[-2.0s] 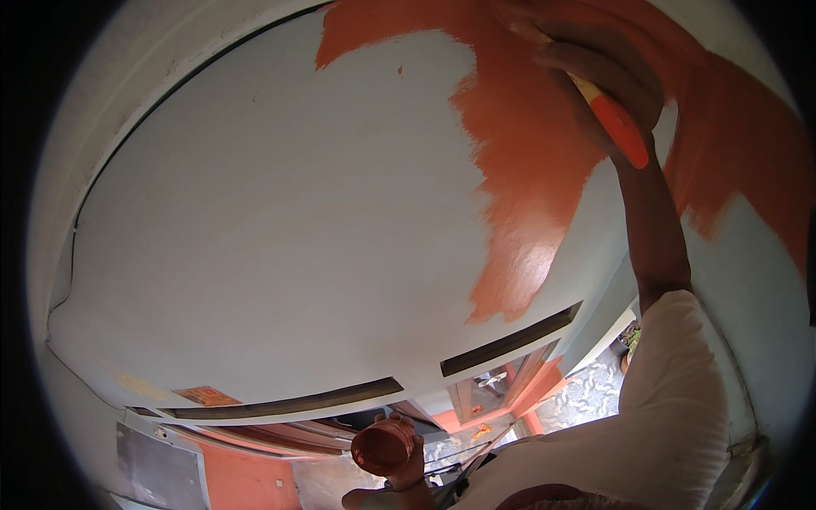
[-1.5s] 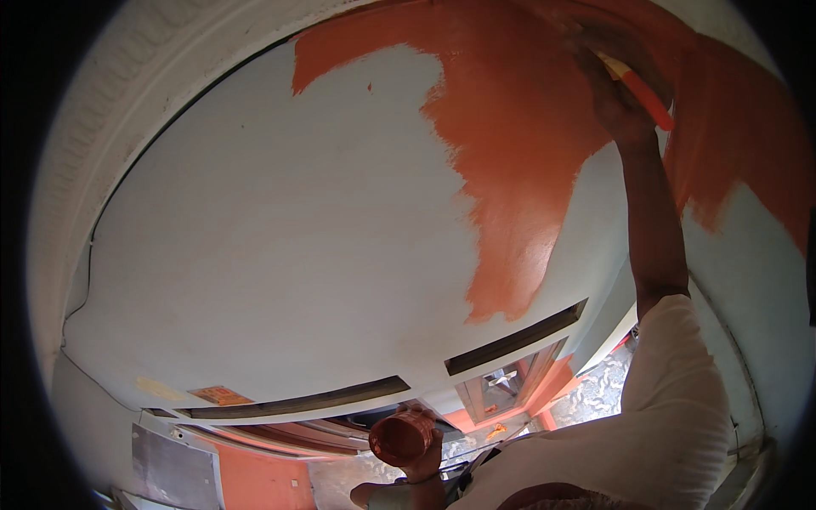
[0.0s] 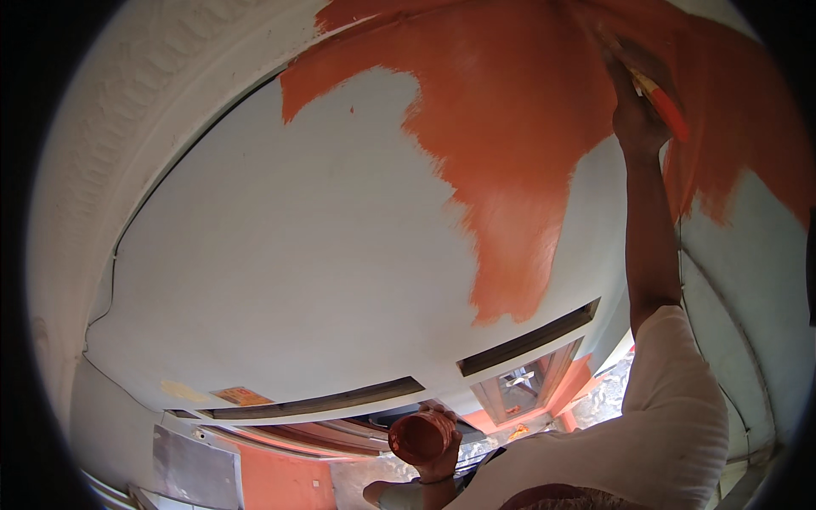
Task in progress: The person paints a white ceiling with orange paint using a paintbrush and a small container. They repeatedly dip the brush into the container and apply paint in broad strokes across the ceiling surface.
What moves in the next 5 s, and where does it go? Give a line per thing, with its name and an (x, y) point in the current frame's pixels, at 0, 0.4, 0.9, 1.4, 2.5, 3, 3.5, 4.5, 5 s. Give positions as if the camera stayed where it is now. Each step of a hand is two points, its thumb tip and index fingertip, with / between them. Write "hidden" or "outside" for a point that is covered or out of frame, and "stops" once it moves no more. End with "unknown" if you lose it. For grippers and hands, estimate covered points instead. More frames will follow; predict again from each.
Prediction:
paintbrush with orange-tipped wooden handle: (637, 79) (646, 110) (504, 333) (476, 394) (503, 391) (511, 396) (508, 400) (495, 368) (501, 356)
small plastic paint container: (420, 436) (424, 439) (437, 444) (447, 438) (537, 400) (539, 411) (532, 423) (453, 450) (457, 427)
left hand: (398, 432)/(425, 408) (399, 434)/(424, 410) (400, 448)/(419, 426) (413, 442)/(428, 427) (496, 399)/(485, 405) (502, 426)/(511, 424) (496, 414)/(510, 406) (419, 441)/(443, 424) (427, 423)/(448, 407)
right hand: (604, 58)/(607, 46) (635, 103)/(631, 91) (512, 309)/(508, 311) (475, 393)/(474, 391) (527, 373)/(518, 386) (528, 380)/(517, 392) (519, 391)/(513, 399) (504, 355)/(495, 355) (511, 348)/(505, 334)

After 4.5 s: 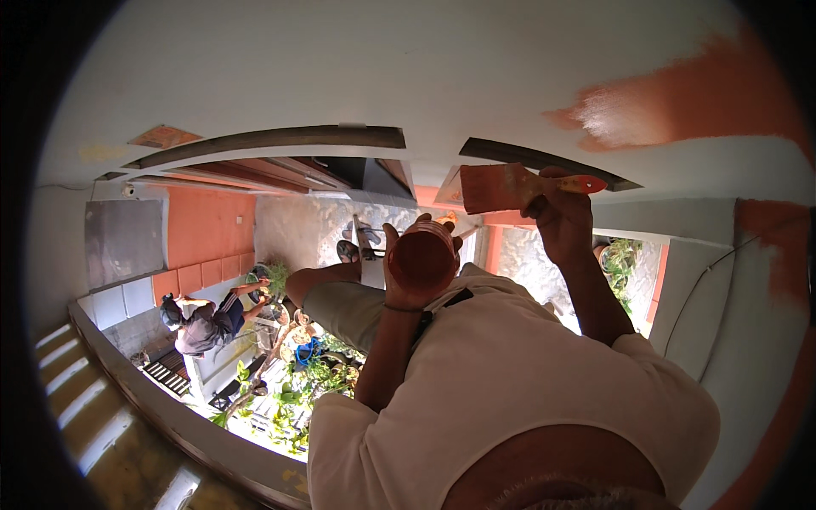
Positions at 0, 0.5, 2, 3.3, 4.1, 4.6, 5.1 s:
paintbrush with orange-tipped wooden handle: (535, 187) (574, 192) (732, 140) hidden hidden hidden hidden
small plastic paint container: (423, 256) (445, 231) (416, 238) (431, 239) (431, 226) (462, 229) (461, 228)
left hand: (384, 227)/(425, 216) (408, 210)/(444, 198) (391, 221)/(425, 206) (396, 215)/(438, 203) (396, 204)/(431, 195) (434, 197)/(478, 198) (434, 197)/(472, 196)
right hand: (557, 180)/(544, 170) (594, 193)/(597, 171) (711, 123)/(728, 135) unknown

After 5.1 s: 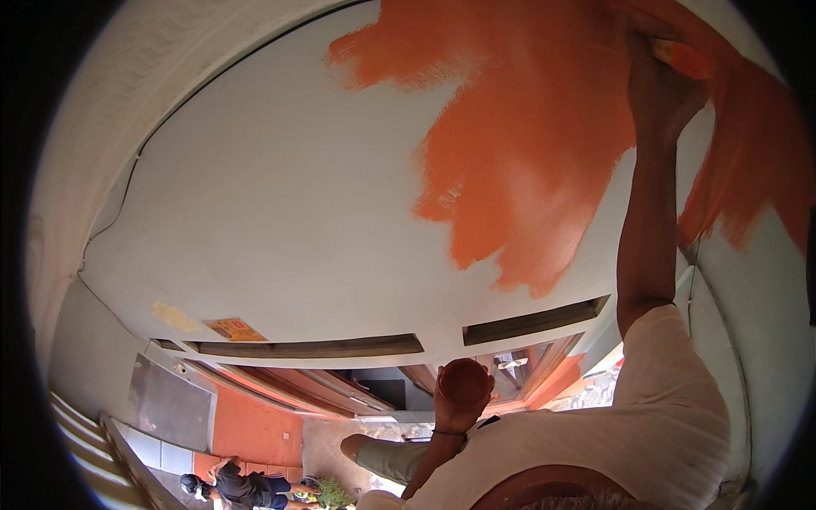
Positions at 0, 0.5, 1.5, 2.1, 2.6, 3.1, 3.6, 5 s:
paintbrush with orange-tipped wooden handle: (654, 46) (503, 94) (444, 192) (488, 211) (491, 201) (525, 229) (493, 278) (655, 165)
small plastic paint container: (464, 384) (462, 386) (465, 394) (455, 397) (462, 396) (457, 404) (462, 396) (457, 373)
left hand: (439, 368)/(465, 360) (439, 372)/(462, 365) (428, 382)/(453, 368) (420, 387)/(444, 371) (424, 387)/(450, 371) (423, 394)/(449, 378) (429, 385)/(456, 373) (453, 355)/(477, 346)
right hand: (610, 27)/(615, 22) (481, 95)/(485, 87) (446, 185)/(448, 191) (483, 215)/(480, 219) (486, 184)/(484, 192) (526, 233)/(520, 235) (498, 271)/(499, 270) (644, 164)/(651, 161)

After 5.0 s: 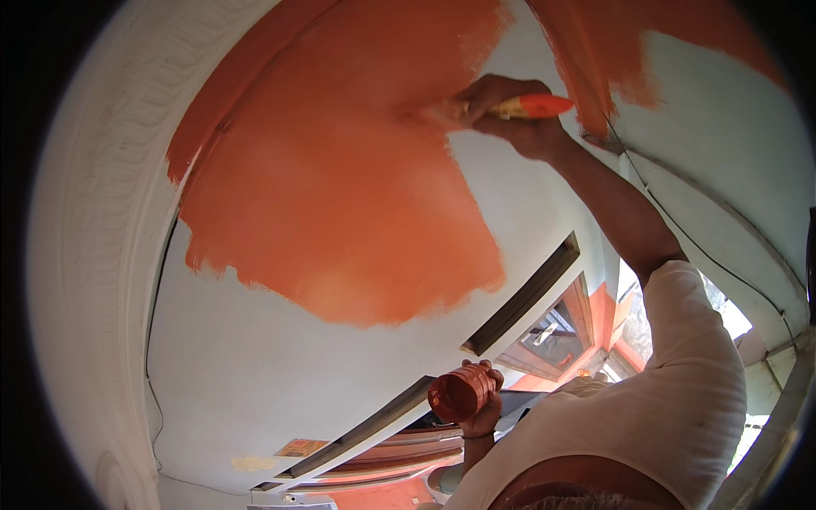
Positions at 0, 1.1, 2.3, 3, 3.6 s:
paintbrush with orange-tipped wooden handle: (485, 111) (560, 4) (566, 26) (534, 10) outside
small plastic paint container: (460, 394) (474, 391) (477, 385) stops
left hand: (450, 381)/(465, 362) (462, 377)/(479, 358) (466, 373)/(480, 353) (464, 376)/(479, 357) (465, 371)/(484, 351)
right hand: (476, 120)/(476, 113) (547, 12)/(543, 11) (573, 15)/(562, 19) outside outside

